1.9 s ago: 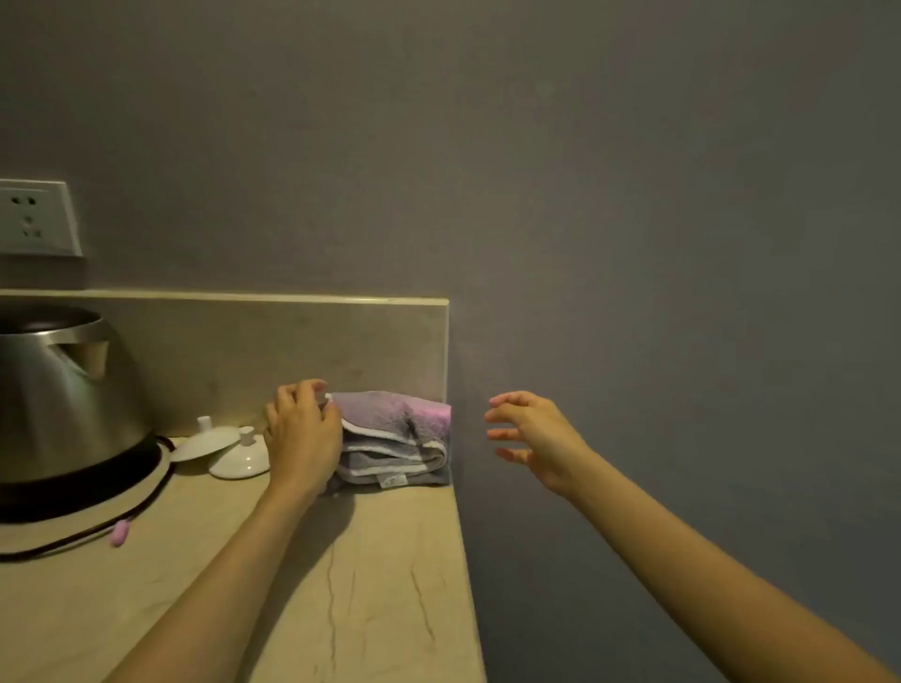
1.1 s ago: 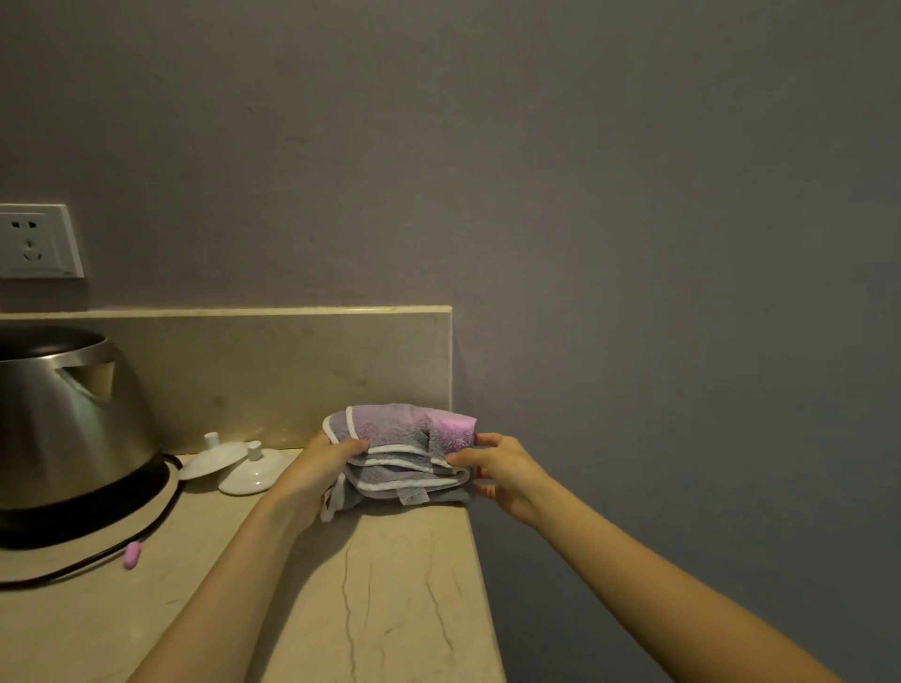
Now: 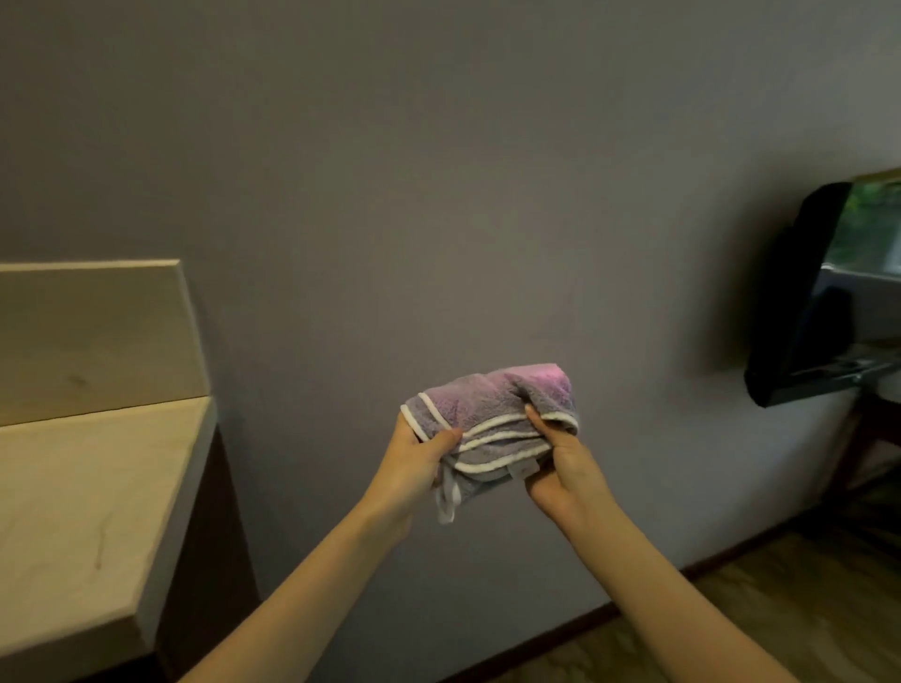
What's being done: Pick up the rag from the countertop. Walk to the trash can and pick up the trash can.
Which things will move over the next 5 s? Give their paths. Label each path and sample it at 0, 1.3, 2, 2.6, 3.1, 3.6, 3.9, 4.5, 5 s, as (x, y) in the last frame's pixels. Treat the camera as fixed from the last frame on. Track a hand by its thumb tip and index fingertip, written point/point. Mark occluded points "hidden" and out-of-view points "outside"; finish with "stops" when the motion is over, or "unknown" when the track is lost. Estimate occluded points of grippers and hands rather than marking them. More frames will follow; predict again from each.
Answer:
purple-gray rag with white trim: (493, 423) outside outside outside outside outside outside outside outside
left hand: (459, 428)/(459, 400) (484, 673)/(496, 673) outside outside outside outside outside outside outside
right hand: (517, 414)/(512, 403) (634, 675)/(648, 653) outside outside outside outside outside outside outside

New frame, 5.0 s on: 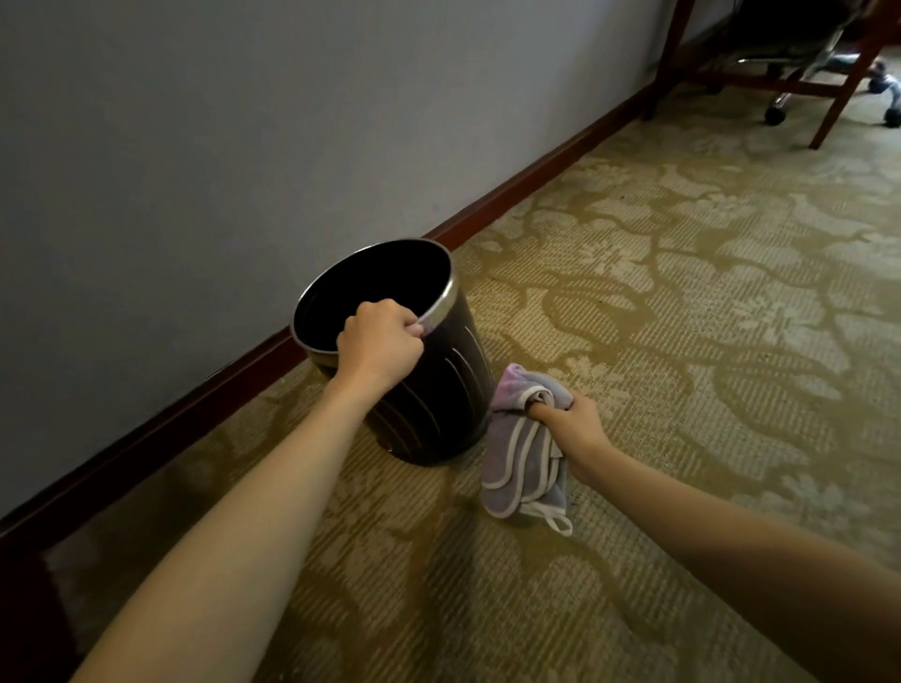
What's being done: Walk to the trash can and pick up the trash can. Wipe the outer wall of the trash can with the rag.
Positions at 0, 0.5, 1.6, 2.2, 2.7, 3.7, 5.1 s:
purple-gray rag with white trim: (525, 444) (507, 436) (434, 371) (460, 382) (463, 394) (471, 376) (464, 327)
black trash can with chrome rim: (398, 352) (369, 347) (356, 344) (357, 353) (364, 386) (379, 360) (410, 366)
left hand: (415, 319)/(421, 344) (312, 319)/(323, 319) (300, 316)/(306, 310) (307, 301)/(317, 322) (339, 293)/(343, 309) (276, 284)/(298, 277) (337, 279)/(358, 268)
right hand: (525, 407)/(527, 396) (497, 406)/(497, 411) (420, 392)/(386, 349) (447, 403)/(424, 363) (445, 427)/(418, 379) (455, 389)/(441, 345) (432, 342)/(414, 311)

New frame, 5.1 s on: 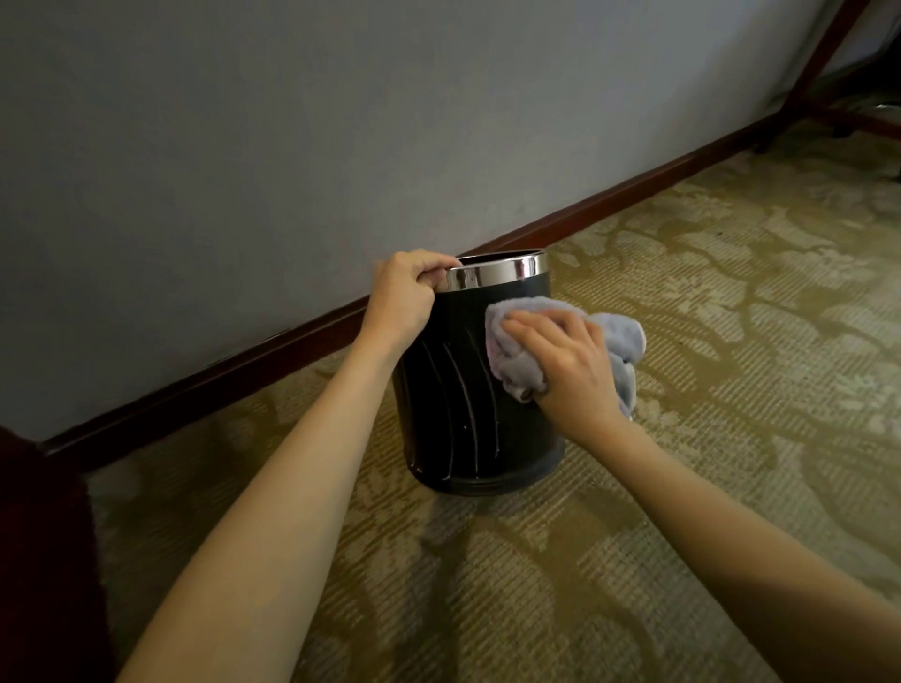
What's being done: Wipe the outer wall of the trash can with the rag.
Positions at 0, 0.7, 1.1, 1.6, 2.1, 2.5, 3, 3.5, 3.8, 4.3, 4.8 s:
purple-gray rag with white trim: (560, 352) (587, 446) (574, 333) (584, 430) (583, 424) (588, 344) (600, 453) (622, 460) (632, 460) (606, 348) (638, 443)
black trash can with chrome rim: (476, 373) (474, 368) (485, 372) (483, 367) (485, 368) (494, 371) (488, 362) (506, 367) (508, 369) (510, 352) (506, 345)
left hand: (431, 271)/(455, 263) (433, 263)/(459, 259) (461, 269)/(485, 267) (466, 259)/(487, 257) (475, 264)/(492, 261) (500, 268)/(518, 266) (478, 252)/(493, 247) (426, 284)/(447, 286) (428, 293)/(443, 298) (432, 293)/(448, 302) (419, 285)/(438, 297)
right hand: (520, 360)/(508, 323) (544, 480)/(520, 449) (540, 344)/(529, 301) (543, 466)/(515, 440) (540, 450)/(516, 421) (527, 363)/(519, 330) (557, 492)/(527, 461) (587, 515)/(549, 474) (589, 509)/(553, 469) (573, 357)/(559, 317) (588, 460)/(573, 425)

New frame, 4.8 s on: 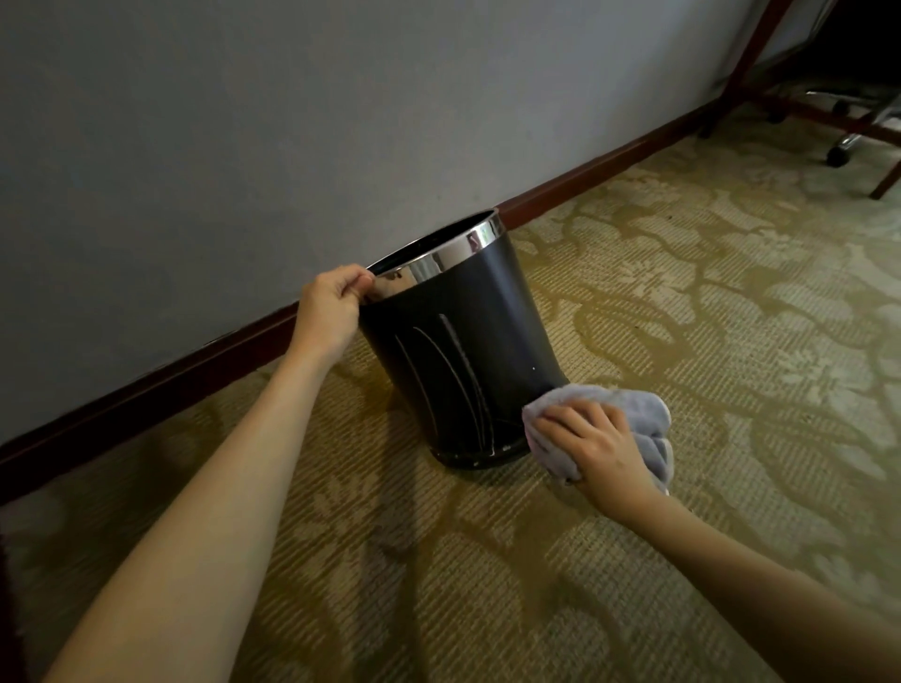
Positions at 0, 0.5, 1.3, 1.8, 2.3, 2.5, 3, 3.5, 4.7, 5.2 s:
purple-gray rag with white trim: (598, 434) (618, 453) (582, 430) (563, 346) (586, 465) (584, 461) (607, 459) (632, 420) (562, 449) (526, 350)
black trash can with chrome rim: (462, 341) (479, 348) (474, 345) (484, 347) (489, 349) (491, 349) (496, 351) (498, 362) (420, 382) (435, 389)
left hand: (365, 281)/(387, 293) (390, 286)/(407, 295) (391, 285)/(413, 293) (428, 279)/(444, 293) (432, 280)/(452, 292) (436, 279)/(452, 295) (440, 282)/(450, 303) (448, 301)/(472, 309) (391, 246)/(379, 277) (416, 256)/(399, 275)
right hand: (549, 455)/(534, 420) (558, 473)/(531, 448) (529, 482)/(500, 452) (485, 363)/(488, 334) (541, 517)/(508, 478) (530, 496)/(505, 465) (556, 509)/(533, 488) (575, 436)/(558, 399) (505, 491)/(480, 459) (470, 377)/(452, 343)

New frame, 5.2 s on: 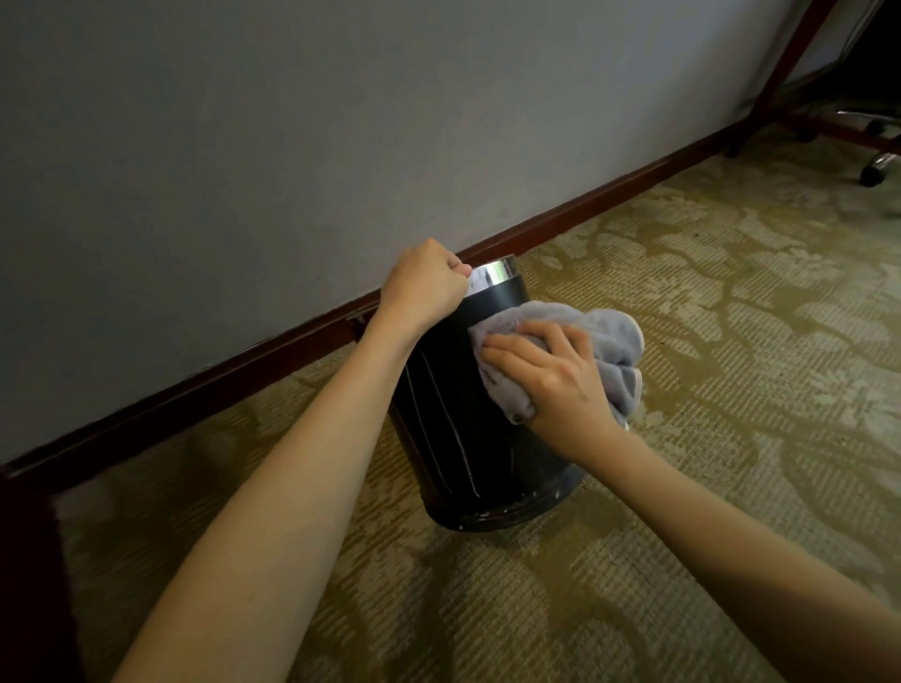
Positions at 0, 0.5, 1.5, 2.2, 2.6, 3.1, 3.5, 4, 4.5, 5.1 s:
purple-gray rag with white trim: (560, 359) (608, 462) (634, 356) (655, 446) (634, 375) (636, 392) (628, 417) (597, 342) (660, 468) (639, 396)
black trash can with chrome rim: (472, 394) (474, 387) (527, 391) (497, 364) (524, 374) (518, 367) (480, 363) (518, 367) (531, 368) (545, 375)
left hand: (456, 269)/(442, 285) (476, 250)/(466, 289) (461, 294)/(484, 304) (412, 287)/(436, 297) (474, 288)/(496, 305) (464, 281)/(487, 296) (398, 295)/(419, 303) (482, 288)/(499, 301) (504, 285)/(518, 286) (550, 297)/(561, 295)
right hand: (505, 384)/(489, 351) (553, 511)/(526, 493) (577, 369)/(559, 335) (590, 472)/(574, 453) (571, 391)/(561, 368) (573, 401)/(560, 383) (558, 437)/(549, 423) (525, 360)/(511, 330) (596, 513)/(575, 486) (568, 414)/(554, 383)

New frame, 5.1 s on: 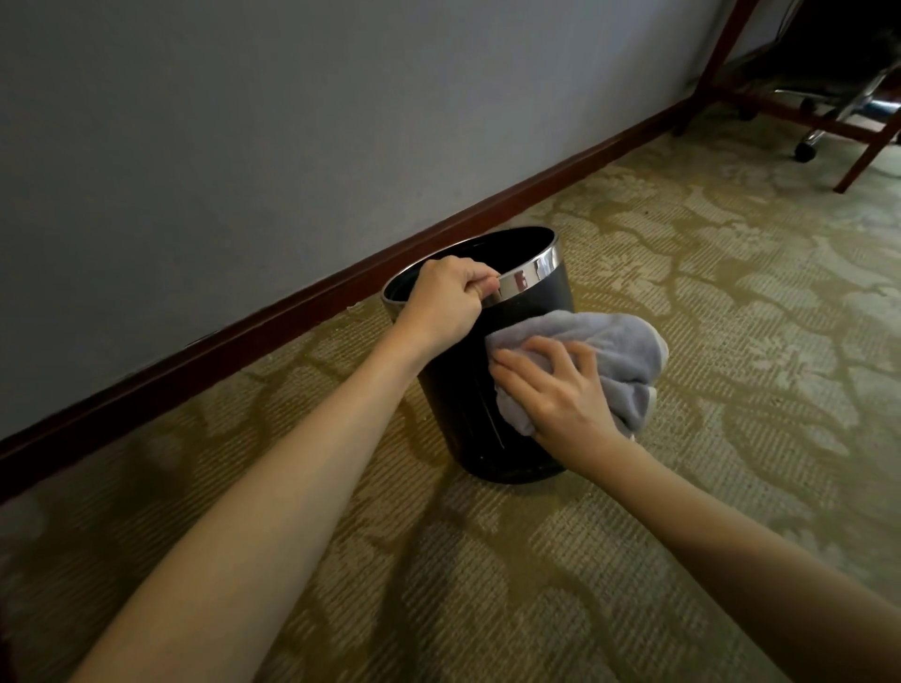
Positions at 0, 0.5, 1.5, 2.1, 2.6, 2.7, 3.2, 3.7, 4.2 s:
purple-gray rag with white trim: (580, 370) (601, 438) (613, 377) (572, 399) (518, 341) (525, 346) (548, 456) (526, 324) (546, 457)
black trash can with chrome rim: (490, 355) (498, 354) (507, 352) (461, 382) (425, 375) stops
left hand: (490, 276)/(502, 274) (504, 267)/(516, 277) (437, 292)/(461, 292) (437, 278)/(452, 295) (391, 262)/(408, 276) (394, 259)/(412, 274) (384, 253)/(406, 272) (398, 264)/(423, 276) (400, 254)/(422, 269)
right hand: (513, 392)/(499, 363) (543, 475)/(522, 445) (586, 372)/(578, 329) (573, 378)/(542, 332) (488, 340)/(460, 297) (488, 364)/(461, 327) (496, 497)/(474, 474) (478, 326)/(457, 300) (488, 509)/(472, 495)

